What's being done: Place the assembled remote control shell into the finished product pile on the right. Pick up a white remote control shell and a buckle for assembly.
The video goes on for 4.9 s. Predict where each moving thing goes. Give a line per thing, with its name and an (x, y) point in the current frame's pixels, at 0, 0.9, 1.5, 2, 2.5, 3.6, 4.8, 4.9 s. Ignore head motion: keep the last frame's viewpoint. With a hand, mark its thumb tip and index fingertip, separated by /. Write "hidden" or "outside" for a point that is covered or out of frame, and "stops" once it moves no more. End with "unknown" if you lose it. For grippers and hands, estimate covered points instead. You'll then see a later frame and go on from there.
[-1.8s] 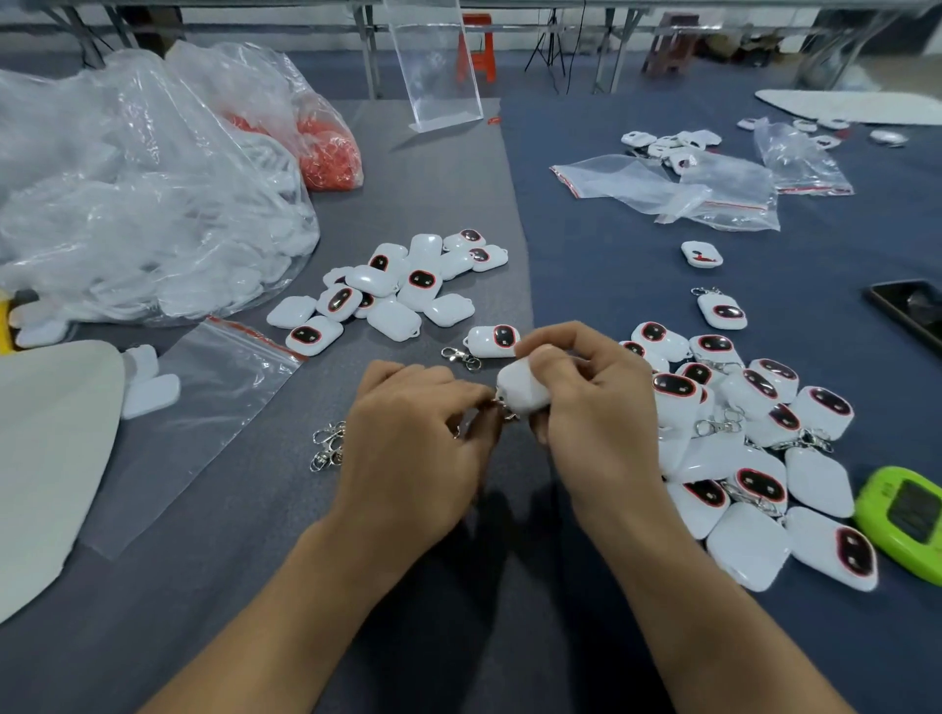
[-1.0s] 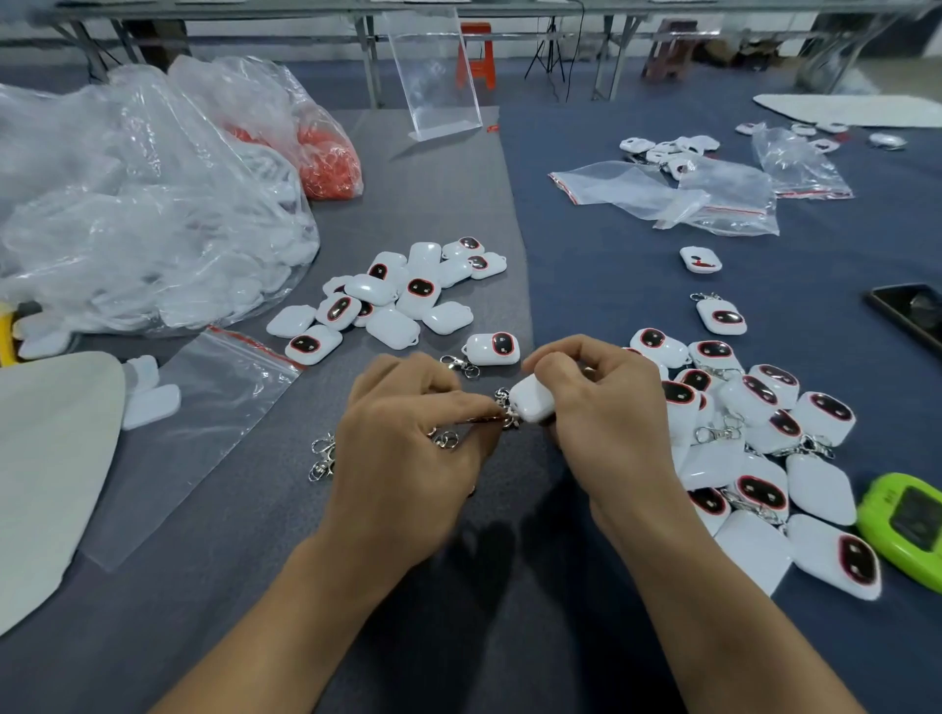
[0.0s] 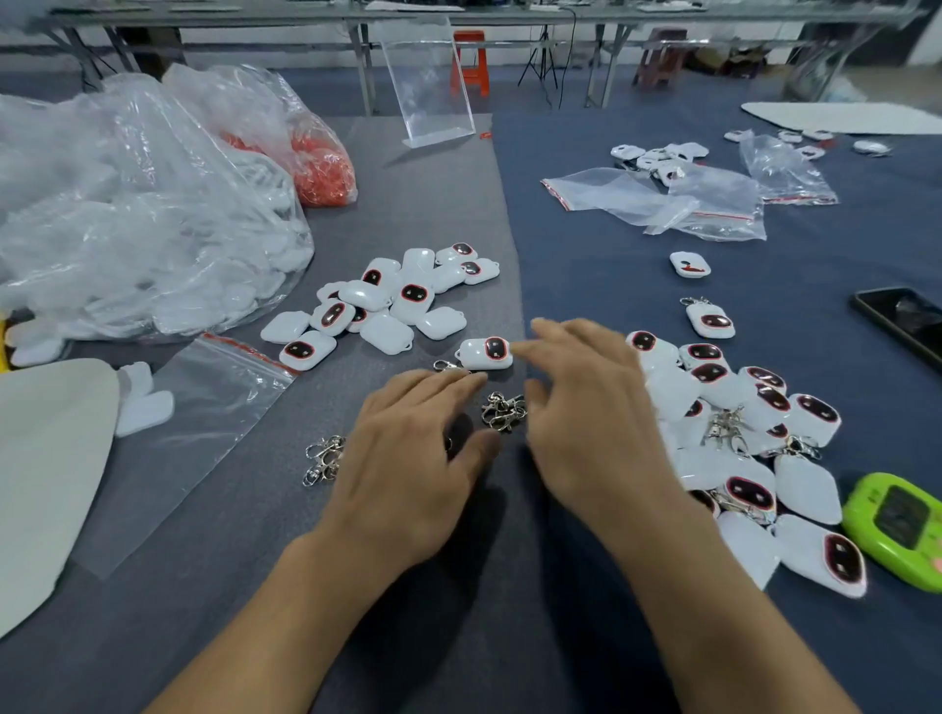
white remote control shell: (673, 392) (727, 392) stops
white remote control shell: (484, 353) (574, 360) (505, 387) (509, 389) (506, 408) (514, 393) (505, 400) (507, 400)
metal keychain buckle: hidden hidden hidden hidden (403, 439) (454, 394) (458, 421) (460, 423)
left hand: (496, 430)/(486, 366) (450, 402)/(451, 412) (440, 386)/(446, 386) (443, 392)/(443, 370) (400, 445)/(415, 424) (443, 393)/(434, 376) (449, 430)/(457, 423) (447, 436)/(458, 426)
right hand: (547, 385)/(520, 342) (580, 383)/(564, 332) (449, 385)/(449, 380) (454, 380)/(458, 400) (471, 408)/(455, 409) (483, 397)/(467, 405) (468, 408)/(457, 415) (471, 411)/(458, 416)

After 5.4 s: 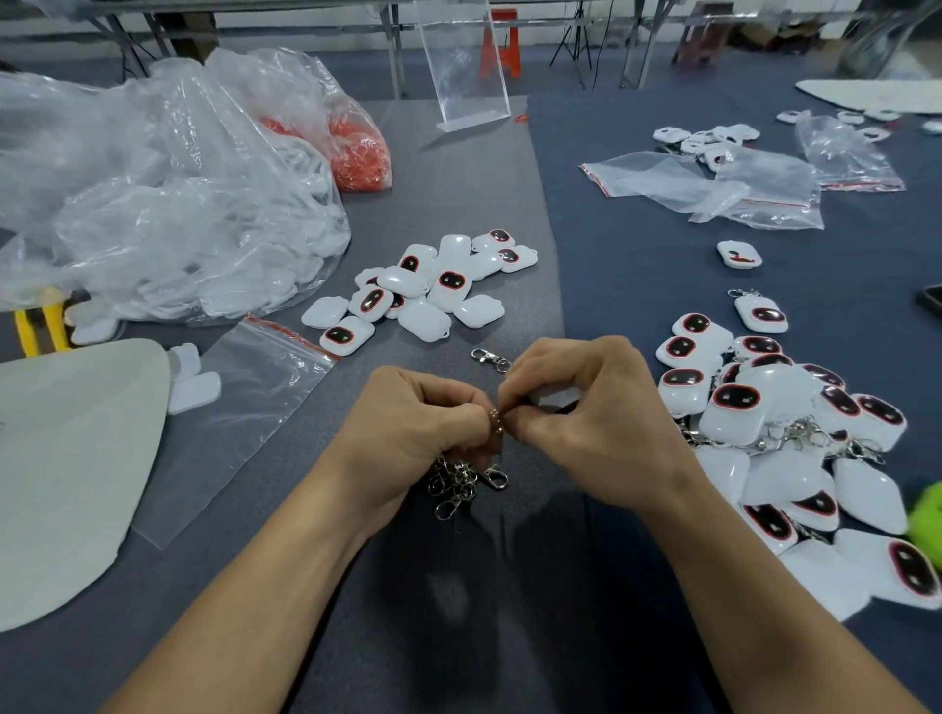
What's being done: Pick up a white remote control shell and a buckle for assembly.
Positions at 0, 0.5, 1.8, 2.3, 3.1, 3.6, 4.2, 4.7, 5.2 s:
white remote control shell: (556, 397) (589, 381) (567, 438) (566, 439) (570, 434) (584, 516) stops
metal keychain buckle: (496, 423) (503, 423) (531, 445) (533, 450) (537, 459) (538, 426) (533, 432) (527, 453) (502, 402)
left hand: (481, 437)/(498, 442) (505, 435)/(509, 432) (534, 451)/(542, 443) (531, 458)/(549, 446) (553, 471)/(552, 455) (525, 432)/(535, 420) (523, 434)/(534, 422) (513, 463)/(533, 450) (495, 416)/(508, 413)
right hand: (510, 416)/(496, 417) (572, 399)/(524, 351) (568, 438)/(551, 415) (573, 435)/(551, 416) (576, 425)/(556, 414) (534, 444)/(529, 423) (538, 420)/(530, 423) (531, 431)/(522, 430) (573, 424)/(583, 432)

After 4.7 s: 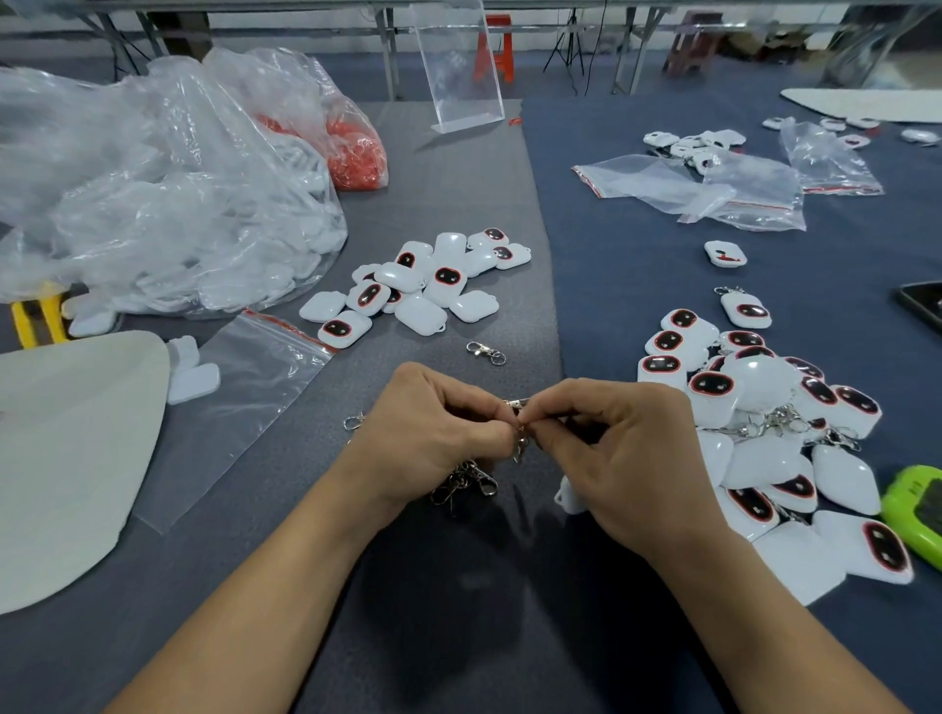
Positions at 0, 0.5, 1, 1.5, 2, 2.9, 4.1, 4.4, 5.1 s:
white remote control shell: (571, 495) (571, 495) (571, 404) (554, 437) (548, 437) (562, 420) (557, 414) (568, 400) (572, 406)
metal keychain buckle: (521, 439) (498, 389) (520, 435) (521, 447) (516, 443) (523, 419) (517, 411) (534, 406) (530, 408)
left hand: (508, 449)/(527, 436) (491, 403)/(503, 401) (516, 449)/(511, 449) (516, 453)/(519, 450) (520, 446)/(497, 456) (511, 423)/(526, 393) (518, 419)/(522, 415) (546, 405)/(537, 398) (519, 412)/(528, 415)
right hand: (525, 418)/(517, 417) (566, 410)/(575, 418) (555, 404)/(574, 393) (543, 435)/(543, 423) (536, 432)/(534, 426) (553, 412)/(545, 412) (545, 406)/(526, 403) (563, 391)/(535, 386) (560, 393)/(542, 389)

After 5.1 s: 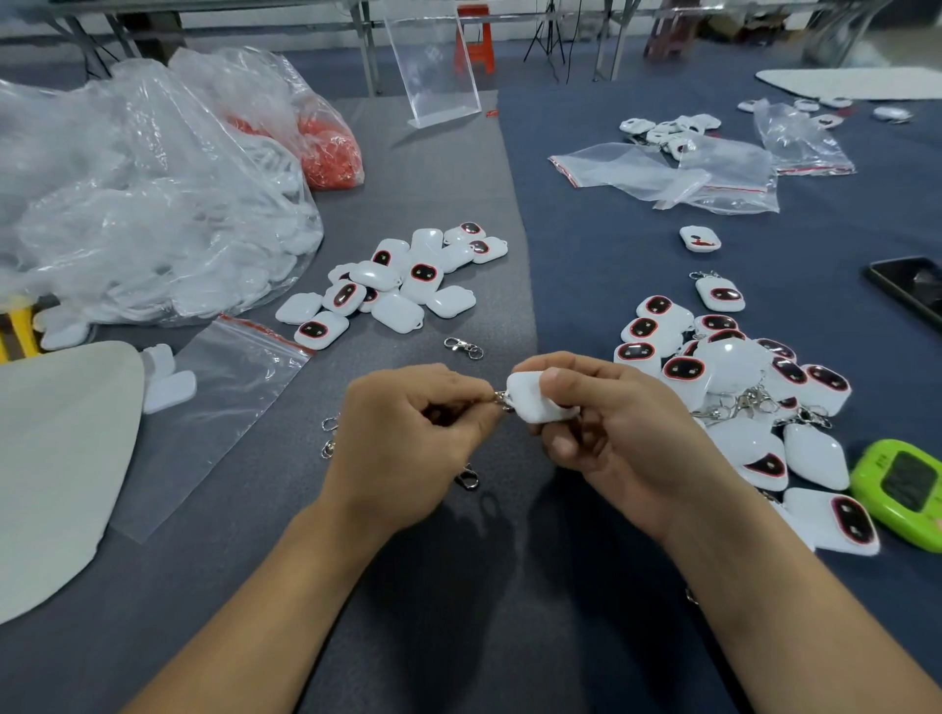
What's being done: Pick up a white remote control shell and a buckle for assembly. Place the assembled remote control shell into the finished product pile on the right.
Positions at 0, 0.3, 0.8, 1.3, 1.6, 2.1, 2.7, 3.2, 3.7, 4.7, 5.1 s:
white remote control shell: (540, 396) (537, 388) (543, 389) (525, 403) (548, 389) (554, 394) (672, 334) (746, 352) stops
white remote control shell: (449, 300) (449, 300) (449, 300) (449, 300) (449, 300) (449, 300) (449, 300) (449, 300) (435, 301) (484, 361) (489, 378)
metal keychain buckle: (502, 400) (504, 424) (507, 401) (492, 393) (512, 399) (512, 404) (639, 396) (747, 389) stops
metal keychain buckle: hidden hidden hidden hidden hidden hidden hidden (442, 389) (423, 397) (425, 385) (441, 374)
left hand: (492, 405)/(500, 407) (520, 402)/(520, 406) (514, 413)/(508, 422) (496, 442)/(482, 447) (507, 411)/(514, 404) (502, 404)/(525, 383) (461, 402)/(459, 356) (443, 382)/(443, 382) (386, 390)/(422, 372) (413, 375)/(425, 362) (435, 372)/(434, 347)
right hand: (533, 383)/(513, 381) (531, 378)/(514, 368) (536, 370)/(522, 368) (499, 397)/(493, 388) (552, 363)/(535, 363) (555, 374)/(529, 383) (661, 322)/(638, 318) (534, 390)/(495, 348) (443, 332)/(437, 290) (458, 377)/(479, 360) (446, 390)/(448, 391)

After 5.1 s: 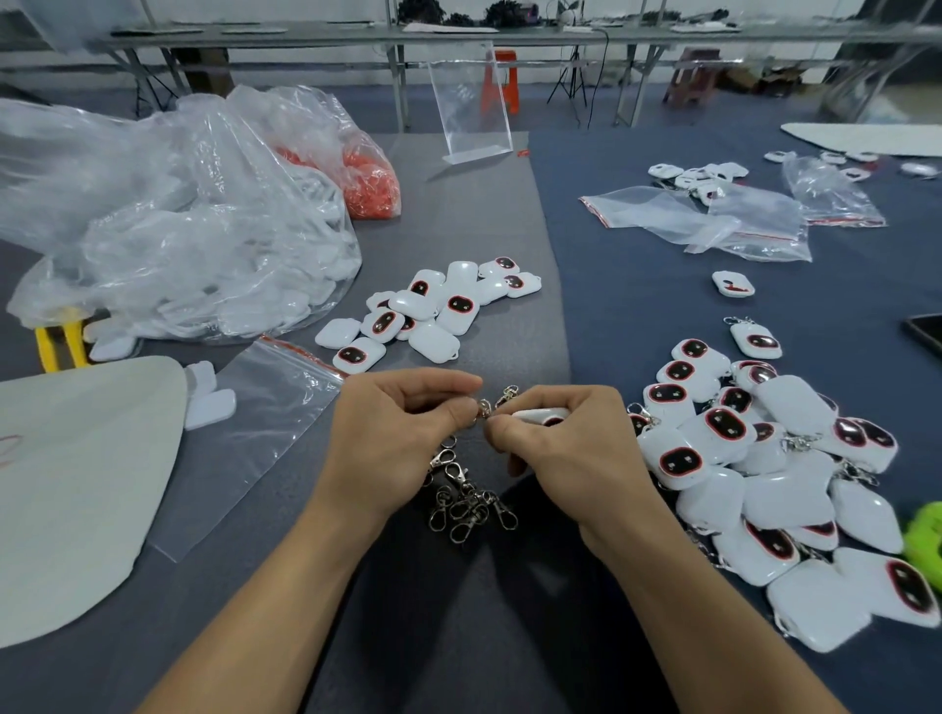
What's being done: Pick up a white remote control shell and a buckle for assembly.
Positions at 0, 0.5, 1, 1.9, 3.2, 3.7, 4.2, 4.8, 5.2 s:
white remote control shell: (539, 418) (552, 408) (565, 403) (565, 402) (557, 415) (572, 405) (538, 421) (537, 413) (591, 374)
metal keychain buckle: (483, 409) (487, 412) (500, 416) (501, 409) (504, 437) (497, 442) (488, 436) (490, 425) (490, 418)
left hand: (476, 407)/(479, 382) (484, 405)/(487, 381) (496, 414)/(504, 405) (495, 403)/(503, 393) (497, 438)/(510, 426) (485, 433)/(492, 429) (476, 445)/(468, 449) (419, 378)/(419, 393) (477, 426)/(478, 434)
right hand: (487, 426)/(489, 426) (496, 408)/(495, 406) (506, 401)/(503, 396) (508, 404)/(505, 402) (509, 421)/(502, 421) (521, 403)/(523, 408) (506, 426)/(515, 429) (531, 423)/(477, 392) (573, 376)/(571, 351)

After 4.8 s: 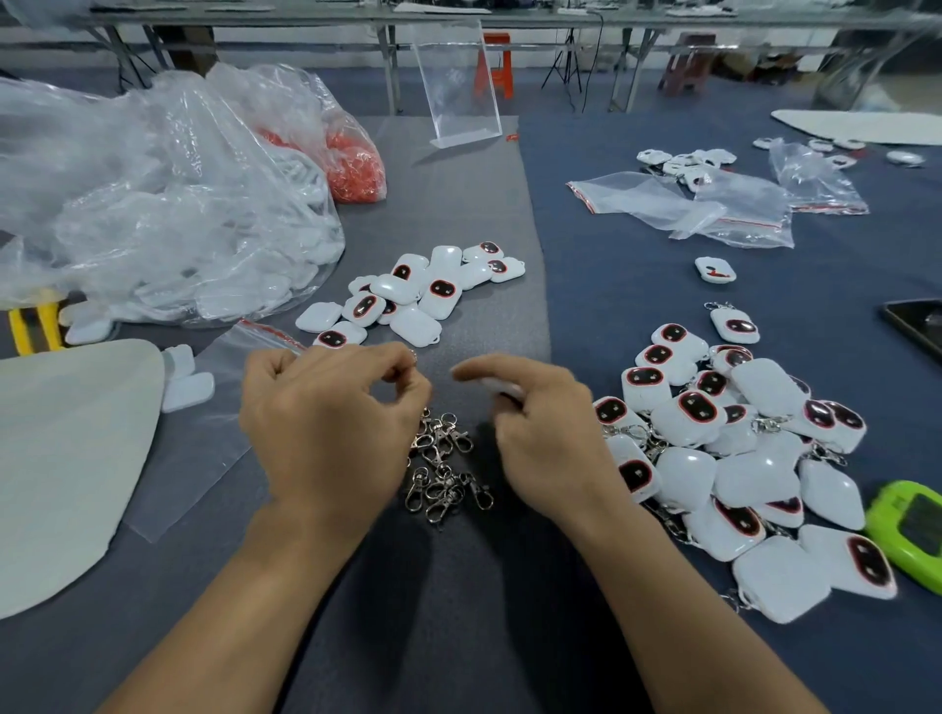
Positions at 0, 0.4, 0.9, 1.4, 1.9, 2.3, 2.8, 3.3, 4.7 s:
white remote control shell: (508, 392) (561, 353) (523, 392) (520, 408) (518, 413) (500, 411) (528, 411) (532, 408) (530, 386)
metal keychain buckle: (466, 406) (466, 399) (493, 425) (489, 431) (492, 434) (492, 424) (492, 412) (497, 411) (480, 414)
left hand: (394, 359)/(394, 374) (454, 407)/(454, 415) (499, 427)/(502, 421) (493, 434)/(500, 428) (492, 433)/(496, 427) (488, 421)/(500, 410) (480, 418)/(497, 416) (489, 417)/(499, 405) (477, 426)/(469, 429)
right hand: (507, 404)/(453, 373) (548, 357)/(545, 332) (512, 381)/(510, 378) (509, 401)/(495, 392) (505, 398)/(494, 391) (494, 413)/(484, 401) (496, 411)/(484, 403) (499, 404)/(486, 409) (536, 383)/(509, 348)

